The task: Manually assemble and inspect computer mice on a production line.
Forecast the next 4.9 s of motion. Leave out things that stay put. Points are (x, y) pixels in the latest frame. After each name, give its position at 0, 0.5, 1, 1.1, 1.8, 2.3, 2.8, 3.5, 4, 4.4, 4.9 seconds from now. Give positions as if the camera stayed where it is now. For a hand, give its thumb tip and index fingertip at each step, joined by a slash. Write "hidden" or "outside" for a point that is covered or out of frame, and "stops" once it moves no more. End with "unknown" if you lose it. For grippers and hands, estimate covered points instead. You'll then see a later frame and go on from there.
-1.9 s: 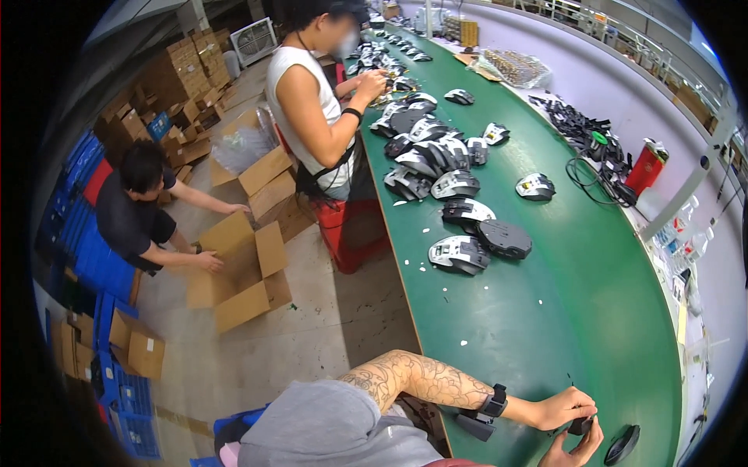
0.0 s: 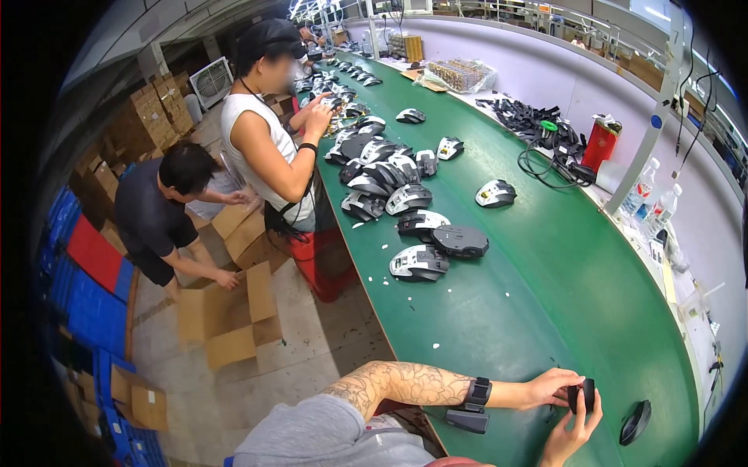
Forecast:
black mouse top cover: (581, 397) (582, 403) (577, 414) (576, 414) (579, 414) (580, 410) (581, 406) stops
left hand: (581, 377)/(582, 389) (579, 394)/(582, 397) (578, 403)/(576, 408) (577, 405)/(575, 409) (579, 402)/(578, 406) (581, 395)/(582, 391) (580, 387)/(582, 387) (579, 384)/(581, 381) stops
right hand: (579, 408)/(585, 390) (572, 411)/(584, 397) (564, 417)/(592, 404) (563, 417)/(591, 405) (568, 422)/(593, 406) (569, 412)/(595, 404) (573, 409)/(596, 399) stops

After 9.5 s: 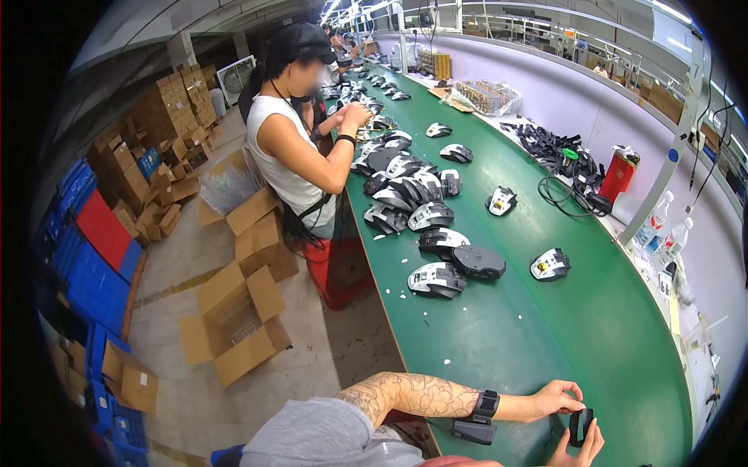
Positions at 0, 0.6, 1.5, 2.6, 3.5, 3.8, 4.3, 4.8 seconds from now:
black mouse top cover: (581, 426) (579, 426) (583, 419) (583, 421) (583, 421) (585, 419) (582, 406) (594, 414)
white and black mouse body: (549, 265) (549, 265) (549, 265) (549, 265) (549, 265) (549, 265) (592, 278) (619, 365)
left hand: (581, 406)/(578, 402) (581, 404)/(578, 401) (584, 395)/(583, 390) (582, 396)/(582, 391) (582, 398)/(580, 396) (581, 395)/(581, 391) (575, 288)/(567, 252) (588, 331)/(598, 339)
right hand: (573, 430)/(596, 420) (573, 427)/(594, 418) (574, 428)/(599, 413) (573, 430)/(597, 416) (574, 430)/(598, 417) (574, 427)/(601, 414) (570, 415)/(600, 399) (579, 419)/(607, 414)

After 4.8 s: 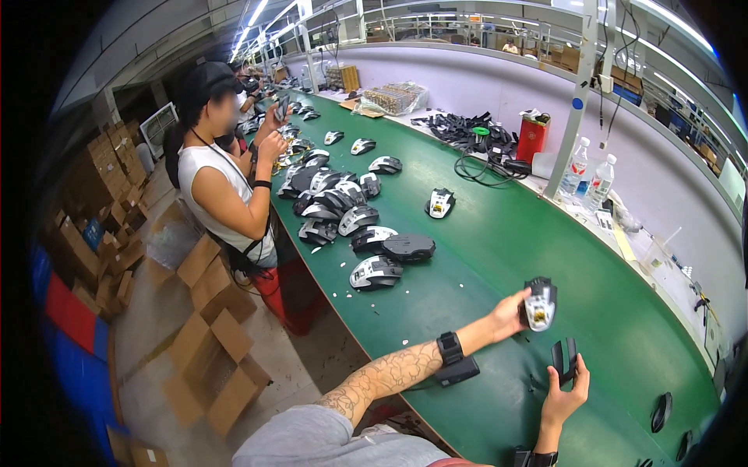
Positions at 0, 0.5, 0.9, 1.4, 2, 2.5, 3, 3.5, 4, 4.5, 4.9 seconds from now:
black mouse top cover: (565, 361) (560, 362) (561, 361) (559, 363) (553, 348) (552, 348) (549, 346) (549, 347) (550, 348) (550, 351) (548, 354)
white and black mouse body: (540, 305) (548, 344) (550, 352) (552, 353) (545, 340) (545, 341) (543, 340) (545, 341) (544, 346) (543, 351) (543, 354)
left hand: (529, 289)/(543, 293) (550, 349)/(550, 334) (546, 348)/(555, 343) (552, 351)/(554, 347) (553, 343)/(548, 327) (552, 342)/(547, 330) (553, 353)/(546, 330) (552, 354)/(546, 325) (551, 358)/(545, 327) (549, 360)/(545, 333) (536, 322)/(548, 337)
right hand: (552, 370)/(578, 357) (552, 371)/(577, 360) (550, 370)/(574, 358) (551, 370)/(574, 357) (543, 369)/(569, 351) (541, 369)/(566, 351) (540, 370)/(565, 350) (565, 363)/(555, 359) (563, 369)/(553, 368) (564, 371)/(555, 373) (561, 370)/(554, 374)

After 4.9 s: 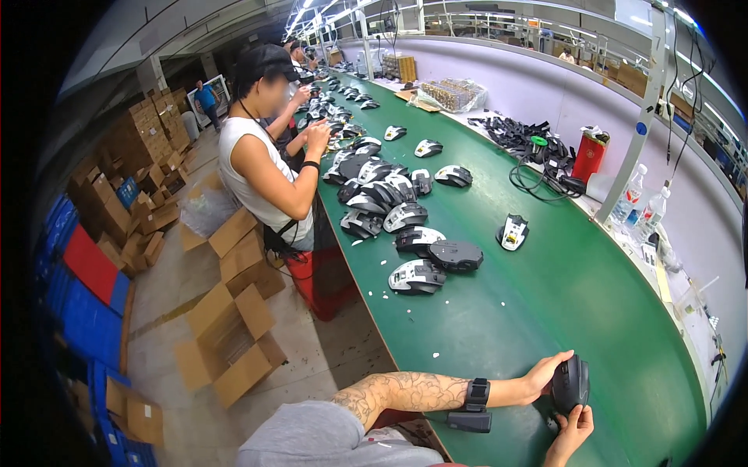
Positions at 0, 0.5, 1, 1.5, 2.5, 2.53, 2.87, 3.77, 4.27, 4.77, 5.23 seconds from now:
black mouse top cover: (572, 383) (572, 384) (611, 378) (653, 360) (649, 409) stops
white and black mouse body: (569, 384) (569, 385) (610, 379) (650, 361) (649, 409) stops
left hand: (571, 351)/(578, 368) (567, 350)/(577, 367) (575, 350)/(582, 358) (603, 327)/(606, 333) (628, 359)/(633, 357) (628, 359)/(633, 357) (629, 401)/(646, 381) outside unknown
right hand: (582, 404)/(574, 407) (557, 409)/(592, 388) (592, 403)/(622, 390) (625, 377)/(644, 379) outside unknown

